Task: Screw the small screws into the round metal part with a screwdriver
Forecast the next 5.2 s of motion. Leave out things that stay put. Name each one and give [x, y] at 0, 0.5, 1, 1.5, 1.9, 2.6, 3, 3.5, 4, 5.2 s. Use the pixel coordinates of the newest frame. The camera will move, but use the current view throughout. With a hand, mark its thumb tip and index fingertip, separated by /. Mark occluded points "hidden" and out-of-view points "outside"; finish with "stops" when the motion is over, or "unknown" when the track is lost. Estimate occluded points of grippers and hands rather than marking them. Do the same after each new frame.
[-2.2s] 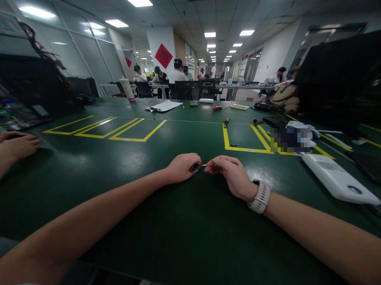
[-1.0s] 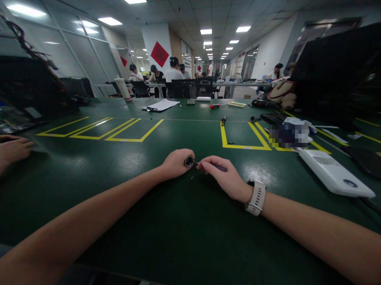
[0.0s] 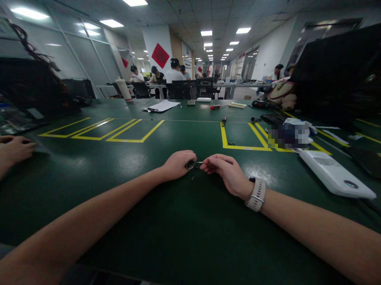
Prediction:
round metal part: [190, 165] [191, 166] [190, 163] [179, 147] [179, 147] [181, 155] [189, 161] [194, 169] [198, 173] [194, 169]
purple-handled screwdriver: [210, 164] [211, 164] [216, 165] [212, 162] [196, 187] [227, 181] [226, 181] [229, 198] [225, 202] [224, 195]
left hand: [191, 164]/[192, 166] [191, 164]/[192, 167] [190, 164]/[192, 165] [187, 151]/[181, 149] [188, 148]/[182, 146] [189, 159]/[189, 153] [192, 165]/[192, 154] [196, 171]/[198, 160] [201, 176]/[202, 164] [197, 176]/[206, 168]
right hand: [209, 158]/[204, 164] [209, 160]/[205, 166] [210, 161]/[209, 168] [203, 162]/[199, 160] [195, 188]/[186, 188] [222, 173]/[218, 182] [220, 175]/[218, 184] [217, 197]/[216, 203] [215, 201]/[206, 195] [214, 198]/[206, 196]

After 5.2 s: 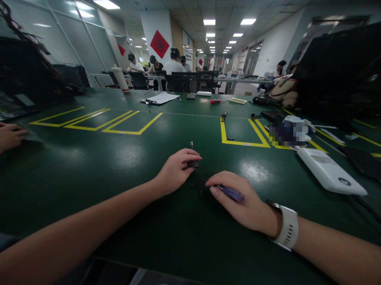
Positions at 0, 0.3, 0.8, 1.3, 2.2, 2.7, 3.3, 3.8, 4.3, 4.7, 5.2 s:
round metal part: [193, 162] [190, 160] [193, 162] [193, 163] [195, 168] [191, 166] [197, 157] [194, 162] [197, 169] [196, 169] [193, 165]
purple-handled screwdriver: [223, 188] [220, 189] [226, 182] [218, 196] [217, 199] [230, 179] [229, 178] [223, 201] [221, 199] [217, 204] [234, 187]
left hand: [196, 170]/[204, 162] [195, 166]/[198, 155] [195, 166]/[197, 154] [194, 168]/[197, 154] [200, 170]/[200, 160] [197, 167]/[197, 157] [196, 157]/[198, 150] [198, 166]/[199, 155] [202, 171]/[203, 161] [201, 171]/[203, 161] [198, 168]/[197, 156]
right hand: [212, 191]/[204, 189] [211, 189]/[203, 191] [211, 183]/[212, 194] [210, 196]/[204, 195] [207, 196]/[202, 193] [219, 177]/[214, 186] [220, 173]/[219, 186] [212, 198]/[204, 197] [210, 195]/[204, 195] [209, 198]/[203, 198] [219, 183]/[215, 191]

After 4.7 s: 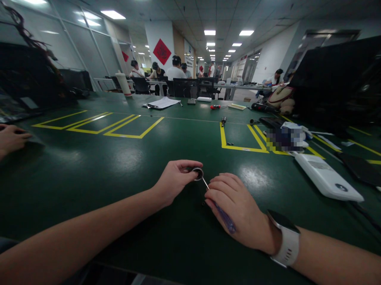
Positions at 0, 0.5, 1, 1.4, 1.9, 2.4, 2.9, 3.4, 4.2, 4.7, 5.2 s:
round metal part: [198, 173] [195, 169] [198, 161] [196, 162] [199, 170] [200, 176] [199, 176] [187, 151] [188, 157] [187, 160] [190, 164]
purple-handled screwdriver: [218, 207] [234, 191] [227, 183] [226, 217] [220, 204] [221, 205] [220, 206] [219, 168] [211, 166] stops
left hand: [203, 175]/[204, 165] [200, 172]/[198, 160] [198, 163]/[196, 156] [195, 161]/[196, 156] [202, 173]/[203, 163] [203, 174]/[207, 168] [203, 173]/[206, 168] [190, 157]/[192, 147] [194, 160]/[190, 159] [195, 162]/[190, 163] [193, 164]/[193, 167]
right hand: [210, 201]/[204, 201] [220, 187]/[216, 194] [220, 175]/[220, 190] [213, 212]/[213, 220] [212, 203]/[205, 200] [212, 201]/[206, 200] [212, 202]/[204, 200] [208, 164]/[204, 170] [202, 166]/[200, 166] [205, 161]/[202, 162] [206, 161]/[205, 164]

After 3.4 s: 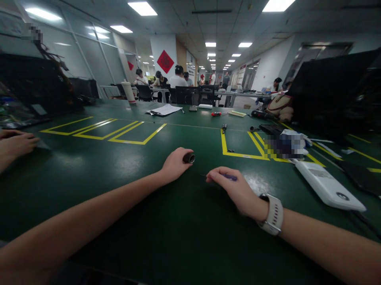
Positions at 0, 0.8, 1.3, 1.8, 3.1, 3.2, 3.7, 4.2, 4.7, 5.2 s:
round metal part: [189, 158] [190, 164] [190, 167] [192, 171] [192, 168] [192, 168] [191, 166] [191, 164] [190, 164] [188, 159]
purple-handled screwdriver: [220, 177] [213, 174] [211, 170] [212, 172] [216, 172] [217, 171] [217, 174] [217, 173] [219, 172] [216, 161]
left hand: [193, 165]/[195, 154] [197, 168]/[193, 167] [197, 169]/[193, 170] [195, 171]/[195, 174] [192, 170]/[194, 171] [192, 170]/[194, 171] [194, 167]/[194, 168] [195, 166]/[194, 167] [194, 166]/[192, 166] [194, 163]/[192, 161]
right hand: [210, 172]/[206, 177] [204, 174]/[202, 174] [207, 169]/[204, 170] [208, 169]/[207, 172] [212, 168]/[211, 172] [212, 168]/[211, 172] [209, 170]/[209, 177] [211, 168]/[210, 175] [211, 166]/[211, 175] [209, 154]/[207, 158]

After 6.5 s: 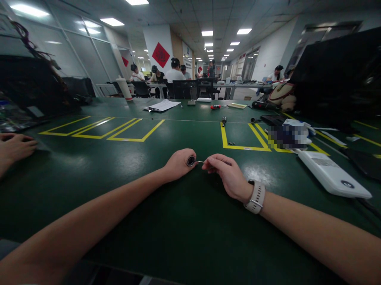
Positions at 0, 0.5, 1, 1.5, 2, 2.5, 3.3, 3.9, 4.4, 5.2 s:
round metal part: [191, 161] [192, 164] [193, 165] [192, 163] [193, 165] [194, 166] [183, 146] [178, 140] [187, 150] [196, 168]
purple-handled screwdriver: [211, 163] [214, 164] [215, 165] [215, 163] [216, 164] [215, 164] [221, 176] [198, 170] [211, 213] [239, 185]
left hand: [196, 163]/[193, 163] [195, 165]/[195, 166] [194, 165]/[196, 167] [194, 163]/[195, 164] [194, 165]/[196, 167] [194, 165]/[196, 167] [191, 150]/[187, 146] [194, 146]/[187, 141] [192, 152]/[194, 146] [197, 172]/[200, 161]
right hand: [209, 158]/[206, 163] [212, 157]/[209, 162] [216, 158]/[214, 165] [210, 159]/[206, 166] [213, 156]/[209, 164] [215, 158]/[214, 166] [217, 187]/[211, 177] [194, 176]/[194, 175] [206, 217]/[203, 218] [233, 180]/[234, 192]

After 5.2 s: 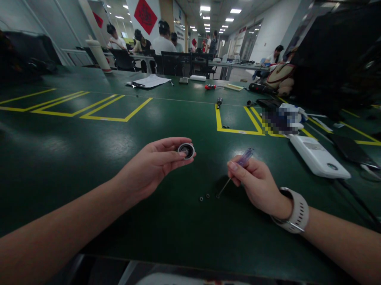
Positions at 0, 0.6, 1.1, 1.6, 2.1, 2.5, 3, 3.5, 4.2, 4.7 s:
round metal part: [186, 150] [194, 161] [197, 168] [198, 168] [197, 167] [197, 167] [197, 169] [195, 172] [195, 168] [195, 167]
purple-handled screwdriver: [236, 169] [239, 219] [229, 211] [228, 212] [229, 211] [232, 210] [231, 209] [236, 202] [229, 206] [229, 205]
small screw: [218, 197] [207, 170] hidden hidden hidden hidden hidden hidden hidden hidden
left hand: [187, 154]/[191, 142] [198, 166]/[199, 150] [204, 172]/[204, 158] [206, 175]/[205, 158] [204, 172]/[204, 158] [203, 172]/[204, 158] [203, 172]/[204, 159] [201, 175]/[205, 164] [202, 174]/[204, 161] [202, 173]/[202, 158]
right hand: [229, 164]/[230, 177] [221, 212]/[217, 210] [216, 206]/[214, 203] [214, 206]/[213, 203] [216, 204]/[212, 203] [222, 207]/[217, 207] [223, 206]/[217, 206] [227, 204]/[220, 204] [225, 208]/[216, 205] [224, 206]/[215, 205]

